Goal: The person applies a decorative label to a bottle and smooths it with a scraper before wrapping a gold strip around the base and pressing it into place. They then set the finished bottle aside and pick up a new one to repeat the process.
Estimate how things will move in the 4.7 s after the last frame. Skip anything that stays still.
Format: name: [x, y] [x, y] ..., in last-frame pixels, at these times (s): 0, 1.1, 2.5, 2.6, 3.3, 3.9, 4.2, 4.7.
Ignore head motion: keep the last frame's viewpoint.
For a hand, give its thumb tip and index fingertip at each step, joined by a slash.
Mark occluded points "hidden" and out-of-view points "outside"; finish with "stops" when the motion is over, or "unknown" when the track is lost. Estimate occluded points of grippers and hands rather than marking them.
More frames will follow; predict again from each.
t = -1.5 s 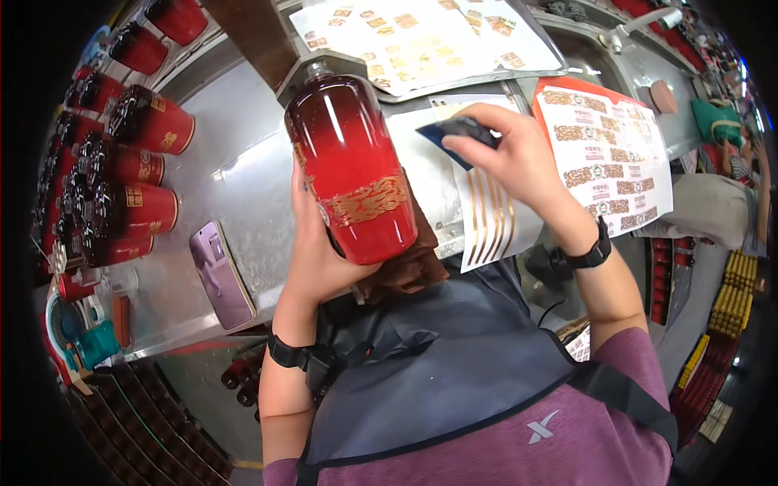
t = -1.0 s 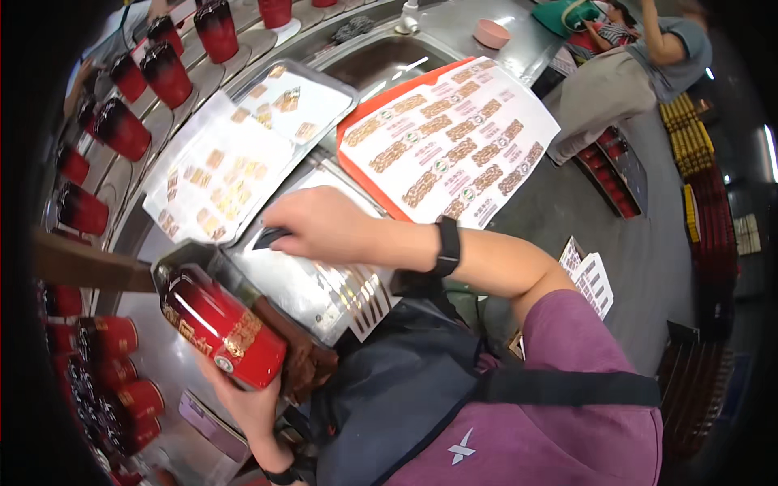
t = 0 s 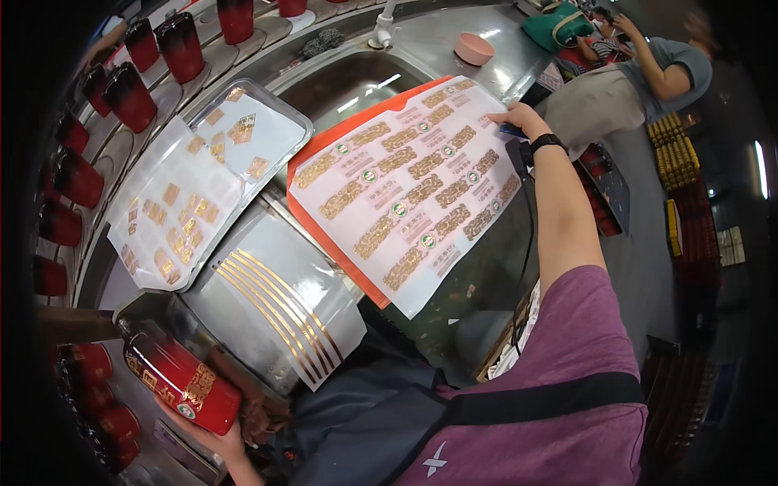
dark blue scraper: [511, 129] [513, 121] [289, 431] [277, 438] [264, 440] [281, 414] [277, 413] [282, 397]
small gold text decal: hidden hidden [239, 420] [237, 421] [215, 412] [229, 393] stops
left hand: [226, 401]/[156, 395] [223, 399]/[154, 396] [240, 432]/[202, 415] [231, 432]/[210, 426] [209, 426]/[205, 423] [218, 408]/[212, 413] [216, 405]/[210, 410] [210, 402]/[189, 376]
right hand: [488, 117]/[504, 118] [492, 113]/[490, 109] [238, 428]/[237, 423] [229, 430]/[229, 427] [216, 423]/[215, 417] [229, 391]/[231, 386] [226, 390]/[231, 384] [228, 382]/[215, 339]

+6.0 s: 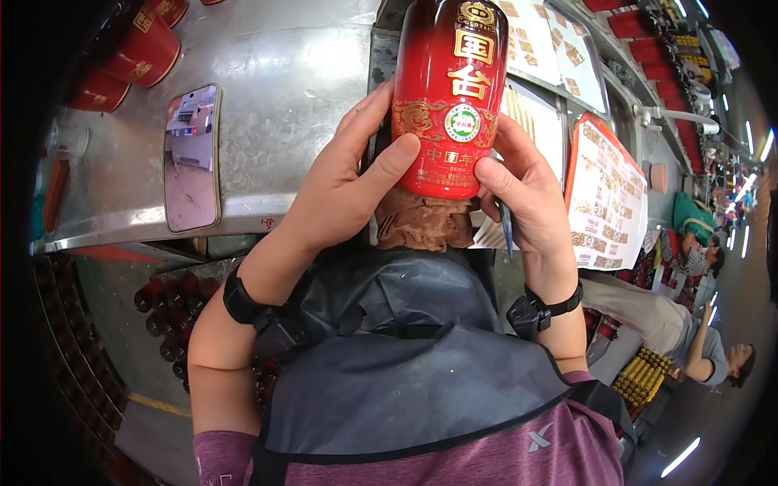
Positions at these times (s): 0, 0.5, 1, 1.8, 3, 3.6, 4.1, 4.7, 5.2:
left hand: [408, 142]/[397, 94] [422, 158]/[398, 89] [420, 152]/[396, 94] unknown

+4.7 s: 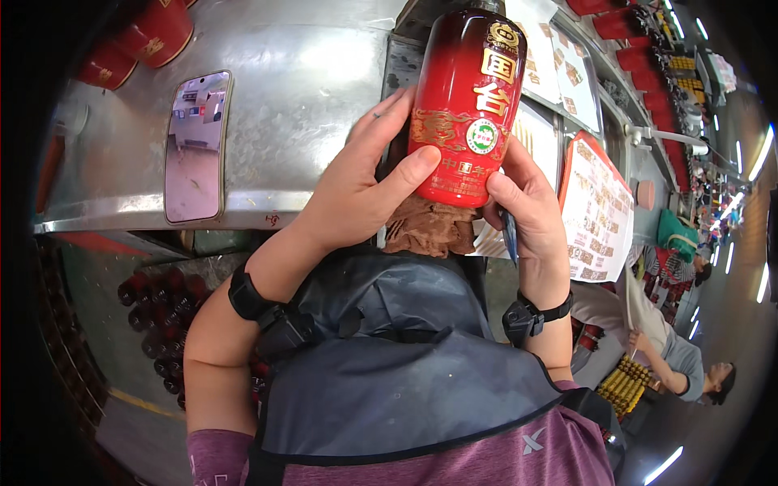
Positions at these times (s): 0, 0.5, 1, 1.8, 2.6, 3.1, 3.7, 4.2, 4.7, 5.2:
red and black bottle with gold lettering: [467, 104] [467, 103] [468, 104] [468, 104] [476, 105] [468, 105] [475, 107] [461, 105] [421, 101] [456, 106]
dark blue scraper: [509, 234] [510, 233] [511, 233] [543, 188] [507, 229] [522, 218] [514, 226] [620, 236] [615, 287] [617, 306]
small gold text decal: [463, 176] [464, 176] [467, 177] [477, 178] [485, 178] [477, 178] [482, 182] [469, 180] [410, 162] [433, 158]
right hand: [489, 175]/[482, 124] [489, 174]/[482, 124] [489, 175]/[481, 126] [541, 184]/[553, 157] [511, 234]/[507, 208] [513, 224]/[524, 204] [522, 236]/[522, 212] [629, 243]/[627, 236] [619, 295]/[615, 294] [623, 307]/[623, 306]

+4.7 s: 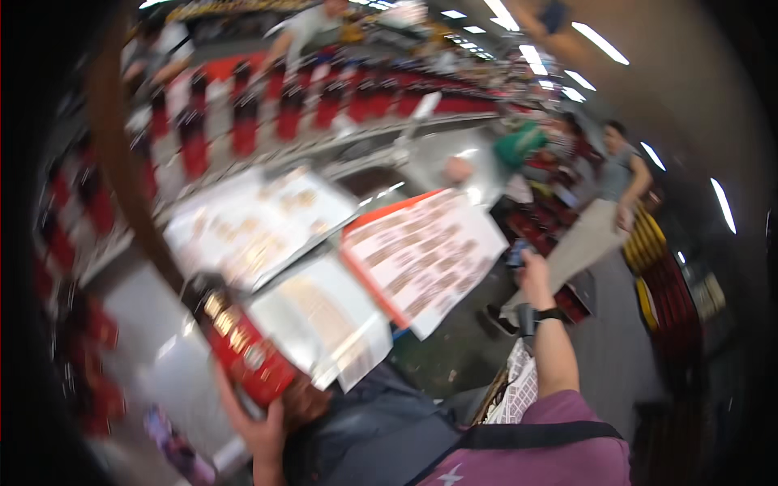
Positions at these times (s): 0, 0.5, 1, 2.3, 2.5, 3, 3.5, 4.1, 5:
red and black bottle with gold lettering: [241, 344] [248, 339] [247, 338] [250, 342] [258, 329] [252, 335] [251, 335] [249, 336] [244, 335]
dark blue scraper: [518, 253] [537, 258] [529, 257] [493, 264] [496, 281] [479, 289] [513, 240] [508, 237] [501, 222]
small gold text decal: [267, 377] [265, 372] [269, 369] [291, 368] [297, 358] [291, 362] [289, 362] [288, 362] [282, 363]
left hand: [276, 395]/[223, 361] [279, 387]/[225, 350] [280, 387]/[226, 352] [300, 384]/[231, 354] [306, 375]/[239, 342] [301, 378]/[233, 345] unknown
right hand: [527, 252]/[524, 254] [540, 253]/[540, 251] [531, 251]/[531, 250] [556, 227]/[549, 227] [540, 242]/[544, 232] [537, 233]/[533, 236] [527, 244]/[524, 249] [509, 231]/[509, 234] [505, 216]/[504, 221]

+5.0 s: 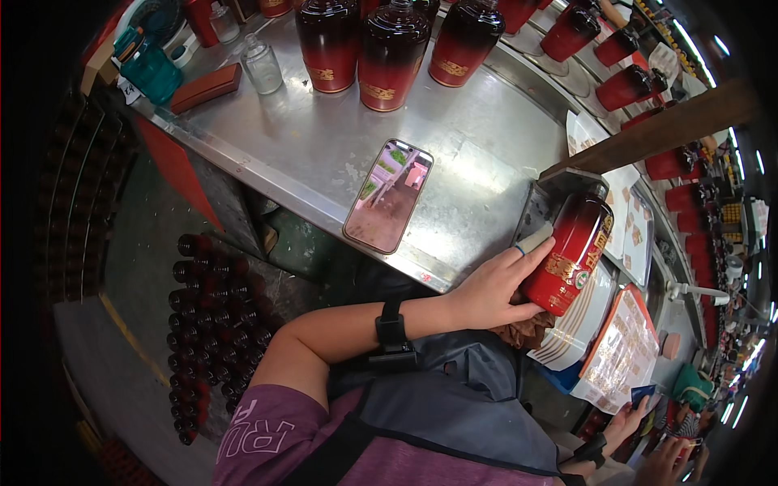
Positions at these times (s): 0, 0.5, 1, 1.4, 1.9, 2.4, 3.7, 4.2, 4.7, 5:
dark blue scraper: [642, 395] [643, 384] [640, 383] [636, 380] [633, 378] [630, 376] [627, 371] [626, 366] stops
right hand: [648, 396]/[643, 397] [649, 386]/[646, 386] [649, 378]/[646, 378] [646, 374]/[643, 374] [644, 371]/[642, 370] [643, 370]/[640, 370] [643, 352]/[642, 350] [638, 350]/[637, 348] [632, 343]/[631, 341] [627, 339]/[626, 335]

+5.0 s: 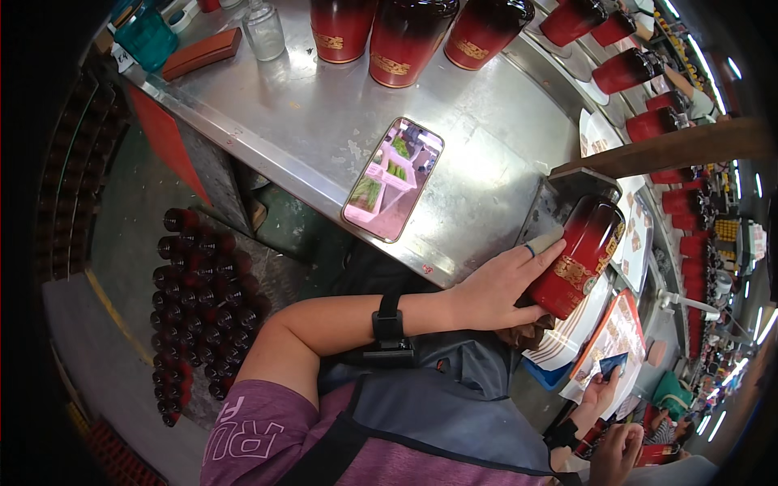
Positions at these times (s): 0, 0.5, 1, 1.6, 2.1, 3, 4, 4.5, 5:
dark blue scraper: [613, 364] [612, 363] [615, 356] [642, 397] [605, 334] [585, 308] [582, 327] [572, 315] [565, 327]
small gold text decal: [571, 301] [569, 303] [560, 303] [550, 298] [562, 301] [565, 299] [553, 294] [557, 295] [569, 299]
left hand: [542, 313]/[563, 238] [542, 312]/[563, 239] [529, 305]/[556, 238] [525, 301]/[554, 238] [533, 304]/[559, 236] [534, 306]/[560, 235] [527, 301]/[548, 232] [524, 298]/[553, 237] [535, 309]/[560, 240]
right hand: [617, 342]/[616, 339] [612, 332]/[611, 329] [623, 358]/[624, 352] [643, 401]/[639, 397] [603, 339]/[626, 312] [584, 313]/[594, 288] [573, 336]/[586, 323] [569, 340]/[576, 319] [569, 346]/[572, 327]

